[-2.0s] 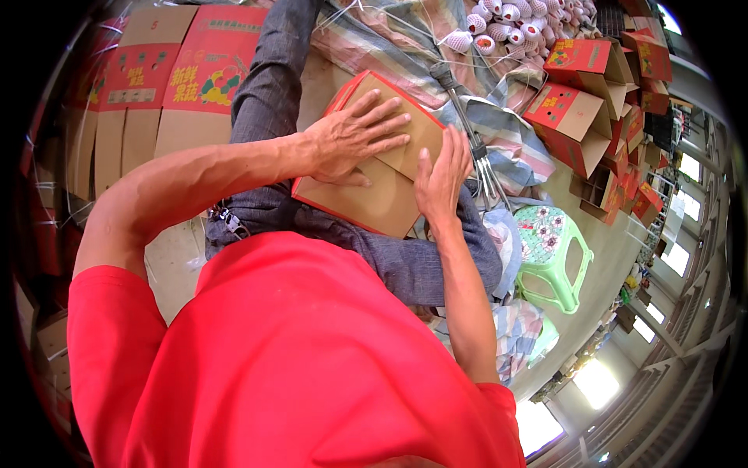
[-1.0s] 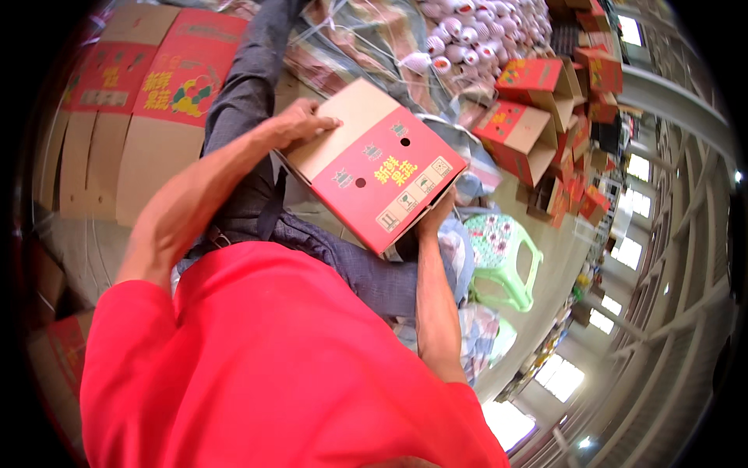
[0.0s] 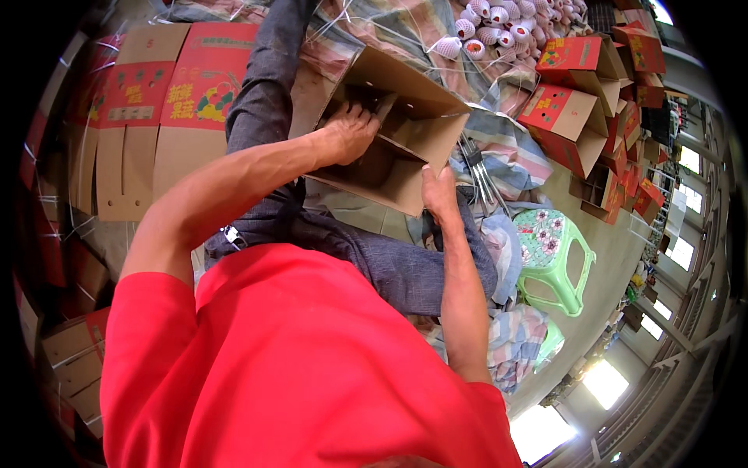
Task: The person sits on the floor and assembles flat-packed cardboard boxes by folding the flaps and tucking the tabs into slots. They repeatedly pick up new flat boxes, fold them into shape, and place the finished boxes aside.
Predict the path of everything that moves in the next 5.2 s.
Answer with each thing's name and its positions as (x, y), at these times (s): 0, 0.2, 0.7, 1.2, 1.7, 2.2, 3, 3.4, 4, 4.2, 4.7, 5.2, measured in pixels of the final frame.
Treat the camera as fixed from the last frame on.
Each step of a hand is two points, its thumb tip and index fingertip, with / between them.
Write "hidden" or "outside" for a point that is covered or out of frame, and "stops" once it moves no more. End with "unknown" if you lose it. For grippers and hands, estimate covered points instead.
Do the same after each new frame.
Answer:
red and brown cardboard fruit box: (388, 131) (395, 128) (394, 130) (389, 144) (566, 91) (705, 218) stops
red and brown cardboard fruit box: (164, 119) (164, 119) (164, 119) (164, 119) (164, 119) (164, 119) (164, 119) (184, 110) (126, 69) (151, 9) (460, 73) (477, 128)
left hand: (359, 139)/(370, 119) (349, 143)/(359, 131) (353, 145)/(363, 128) (369, 143)/(393, 113) (248, 100)/(249, 84) (209, 113)/(206, 98) (179, 202)/(180, 210) (160, 197)/(161, 200) (115, 97)/(116, 87) (169, 64)/(186, 33) (342, 231)/(331, 224) (387, 210)/(355, 105)
right hand: (428, 167)/(429, 161) (423, 168)/(428, 158) (422, 168)/(427, 154) (415, 184)/(413, 189) (542, 157)/(536, 148) (525, 141)/(532, 130) (382, 154)/(385, 137) (432, 149)/(434, 130) (415, 124)/(416, 108) (442, 118)/(446, 103) (673, 135)/(658, 106) (571, 218)/(579, 178)

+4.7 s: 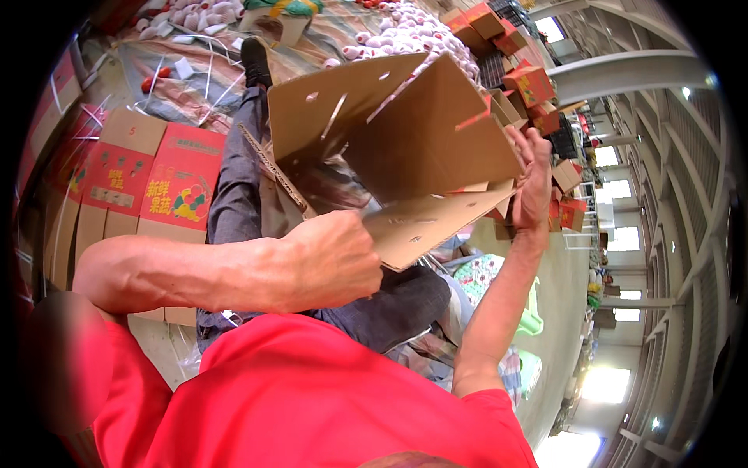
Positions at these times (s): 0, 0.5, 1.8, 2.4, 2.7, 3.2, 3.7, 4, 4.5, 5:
red and brown cardboard fruit box: (386, 164) (403, 199) (383, 228) (354, 233) (354, 233) (352, 225) (346, 227) (346, 228) (344, 233) (338, 226)
left hand: (336, 274)/(327, 271) (374, 230)/(347, 186) (390, 248)/(393, 231) (371, 247)/(378, 238) (378, 234)/(381, 226) (390, 178)/(392, 163) (321, 201)/(315, 143) (350, 217)/(351, 171) (347, 235)/(351, 202) (323, 272)/(321, 266)
right hand: (531, 146)/(523, 133) (483, 234)/(482, 209) (362, 228)/(356, 199) (384, 218)/(385, 203) (402, 228)/(398, 215) (371, 227)/(367, 214) (358, 226)/(355, 211) (359, 209)/(360, 200) (354, 225)/(350, 210) (352, 225)/(348, 211)

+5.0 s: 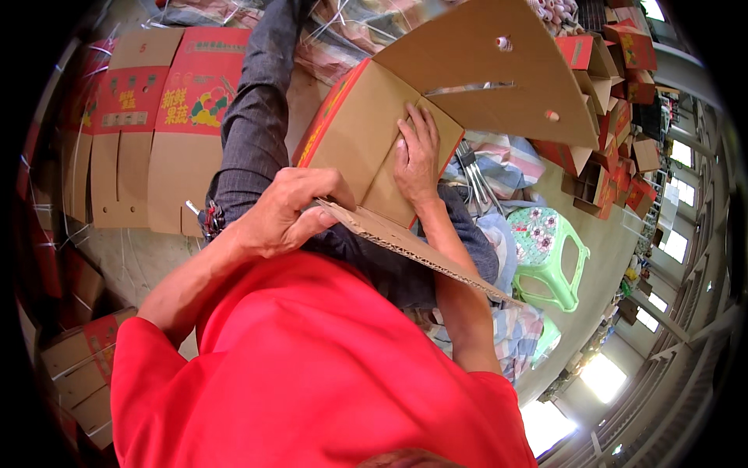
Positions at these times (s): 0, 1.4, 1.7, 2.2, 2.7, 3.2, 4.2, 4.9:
red and brown cardboard fruit box: (380, 146) (387, 129) (387, 125) (386, 137) (376, 160) (373, 190) (365, 190) (365, 163)
left hand: (337, 223)/(342, 206) (399, 98)/(394, 80) (394, 88)/(390, 76) (389, 82)/(386, 73) (395, 90)/(381, 77) (399, 126)/(386, 92) (249, 119)/(258, 88) (242, 82)/(259, 69)
right hand: (403, 143)/(399, 125) (421, 134)/(432, 112) (420, 134)/(426, 114) (420, 137)/(428, 118) (419, 109)/(435, 85) (407, 125)/(424, 103) (389, 104)/(402, 78) (438, 98)/(442, 72)

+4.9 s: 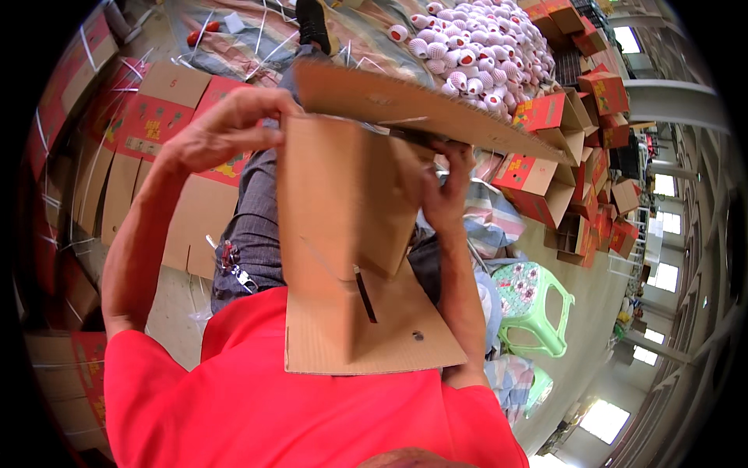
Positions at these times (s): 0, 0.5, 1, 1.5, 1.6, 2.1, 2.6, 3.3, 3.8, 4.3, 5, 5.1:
red and brown cardboard fruit box: (368, 216) (374, 219) (377, 197) (404, 152) (404, 152) (426, 162) (436, 195) (432, 183) (435, 195) (429, 179) (409, 181) (408, 186)
left hand: (283, 139)/(295, 131) (311, 153)/(335, 115) (288, 95)/(323, 25) outside outside (334, 135)/(351, 70) (379, 147)/(448, 90) (391, 152)/(407, 149) (408, 302)/(415, 280) (410, 263)/(442, 189) (442, 237)/(436, 226) (439, 241)/(443, 231)
right hand: (426, 166)/(430, 143) (438, 176)/(440, 153) (483, 170)/(464, 172) (498, 195)/(486, 198) (490, 205)/(489, 204) (484, 216)/(472, 213) (479, 269)/(478, 256) (566, 202)/(539, 201) (573, 201)/(544, 200) (519, 207)/(497, 189) (404, 212)/(403, 207) (409, 217)/(407, 209)

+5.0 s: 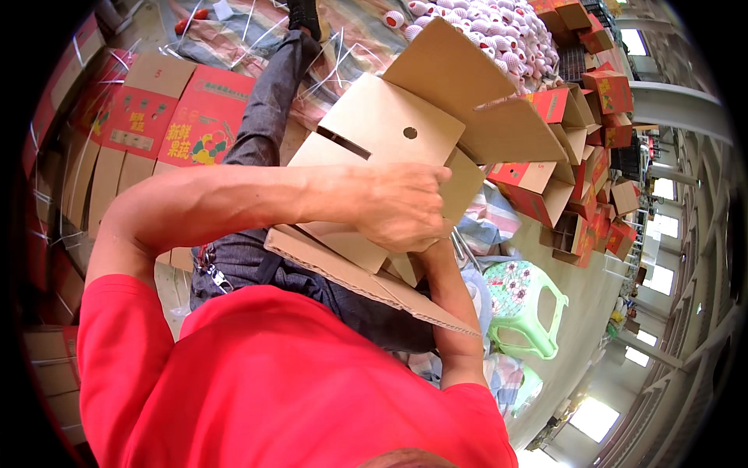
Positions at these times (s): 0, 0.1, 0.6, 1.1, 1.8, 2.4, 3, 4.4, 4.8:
red and brown cardboard fruit box: (392, 175) (391, 180) (391, 193) (389, 191) (380, 179) (389, 188) (375, 196) (375, 198) (367, 202)
left hand: (423, 240)/(416, 227) (420, 243)/(425, 232) (397, 211)/(407, 199) (411, 197)/(431, 183) (356, 150)/(365, 96) (374, 159)/(387, 111) (360, 204)/(375, 192) (327, 197)/(354, 179) (308, 215)/(334, 197)
right hand: (388, 208)/(388, 202) (393, 213)/(392, 204) (461, 196)/(468, 185) (448, 187)/(444, 180) (418, 183)/(416, 170) (403, 192)/(408, 179) (392, 205)/(390, 190) (386, 203)/(398, 184) (392, 203)/(410, 188)

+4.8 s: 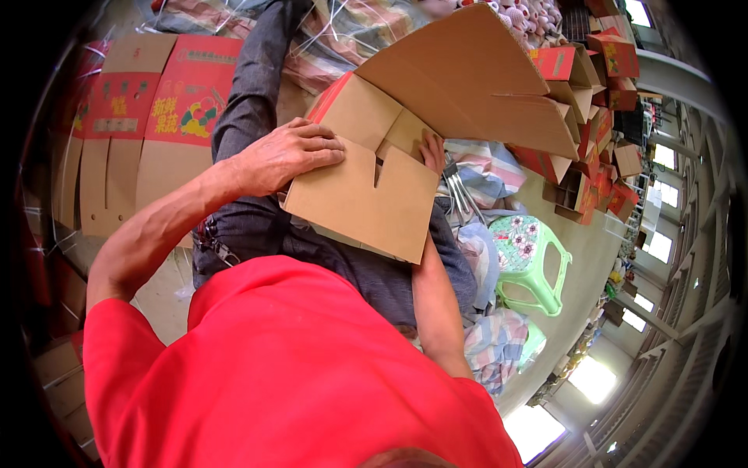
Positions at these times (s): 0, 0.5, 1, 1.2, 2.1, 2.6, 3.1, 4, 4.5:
red and brown cardboard fruit box: (374, 158) (370, 172) (372, 179) (374, 176) (372, 167) (372, 168) (374, 184) (372, 159) (377, 139)
left hand: (314, 174)/(340, 154) (297, 190)/(325, 167) (308, 179)/(336, 165) (314, 165)/(338, 155) (349, 144)/(340, 106) (440, 68)/(435, 65) (353, 171)/(355, 138) (395, 115)/(407, 93) (405, 84)/(413, 65)
right hand: (399, 157)/(418, 142) (398, 215)/(401, 208) (399, 217)/(400, 212) (409, 218)/(409, 209) (413, 196)/(415, 191) (402, 211)/(416, 189) (396, 210)/(410, 191) (389, 201)/(400, 187) (392, 191)/(422, 179)

